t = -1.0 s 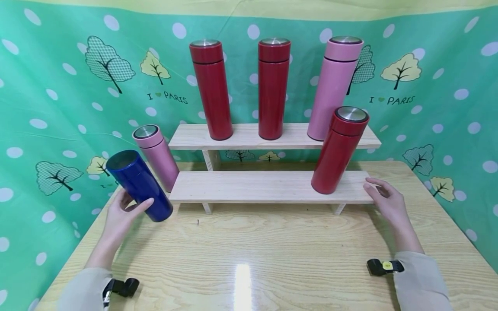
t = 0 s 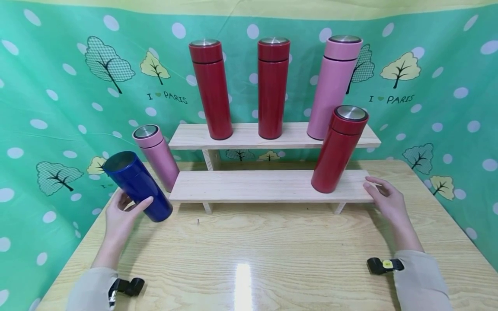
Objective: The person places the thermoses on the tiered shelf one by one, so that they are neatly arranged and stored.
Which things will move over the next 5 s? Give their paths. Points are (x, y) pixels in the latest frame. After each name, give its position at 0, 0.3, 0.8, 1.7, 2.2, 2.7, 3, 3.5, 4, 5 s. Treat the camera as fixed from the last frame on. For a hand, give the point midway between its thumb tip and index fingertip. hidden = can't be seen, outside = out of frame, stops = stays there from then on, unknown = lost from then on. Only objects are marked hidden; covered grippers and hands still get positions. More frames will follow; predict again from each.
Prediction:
dark blue thermos: (139, 187) (134, 187) (122, 183) (140, 171) (161, 161) (188, 156) (201, 155) (217, 153) (237, 152) (268, 152)
left hand: (136, 191) (132, 193) (124, 191) (141, 179) (163, 169) (187, 163) (200, 162) (217, 159) (236, 159) (264, 157)

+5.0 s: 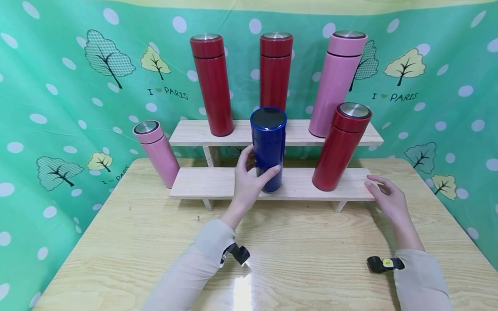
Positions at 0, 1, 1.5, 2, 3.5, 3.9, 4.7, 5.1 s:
dark blue thermos: (269, 149) (280, 148) stops
left hand: (265, 155) (275, 151) (275, 153) (265, 158) (162, 174) (149, 174) (150, 161) (152, 156)

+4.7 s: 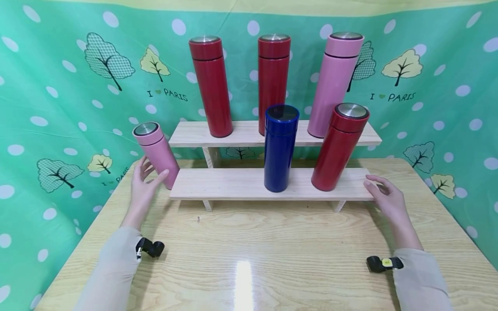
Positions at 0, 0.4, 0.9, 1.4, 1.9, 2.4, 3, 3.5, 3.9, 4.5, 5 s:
pink thermos: (158, 155) (158, 155) (157, 155) (151, 155) (144, 152) (132, 150) (132, 152) (142, 151) (158, 150) (176, 151) (188, 151)
left hand: (150, 162) (151, 158) (152, 155) (147, 155) (142, 152) (131, 150) (133, 154) (143, 153) (158, 154) (175, 155) (187, 153)

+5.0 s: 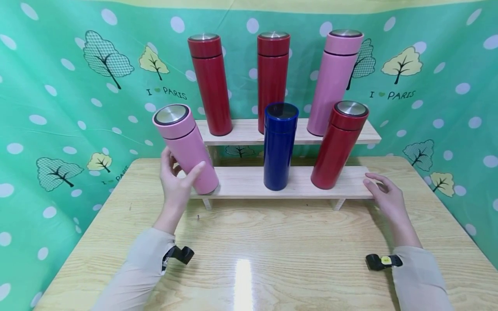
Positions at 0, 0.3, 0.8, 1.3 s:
pink thermos: (187, 149) (195, 148) (205, 147) hidden
left hand: (186, 152) (194, 150) (204, 148) unknown

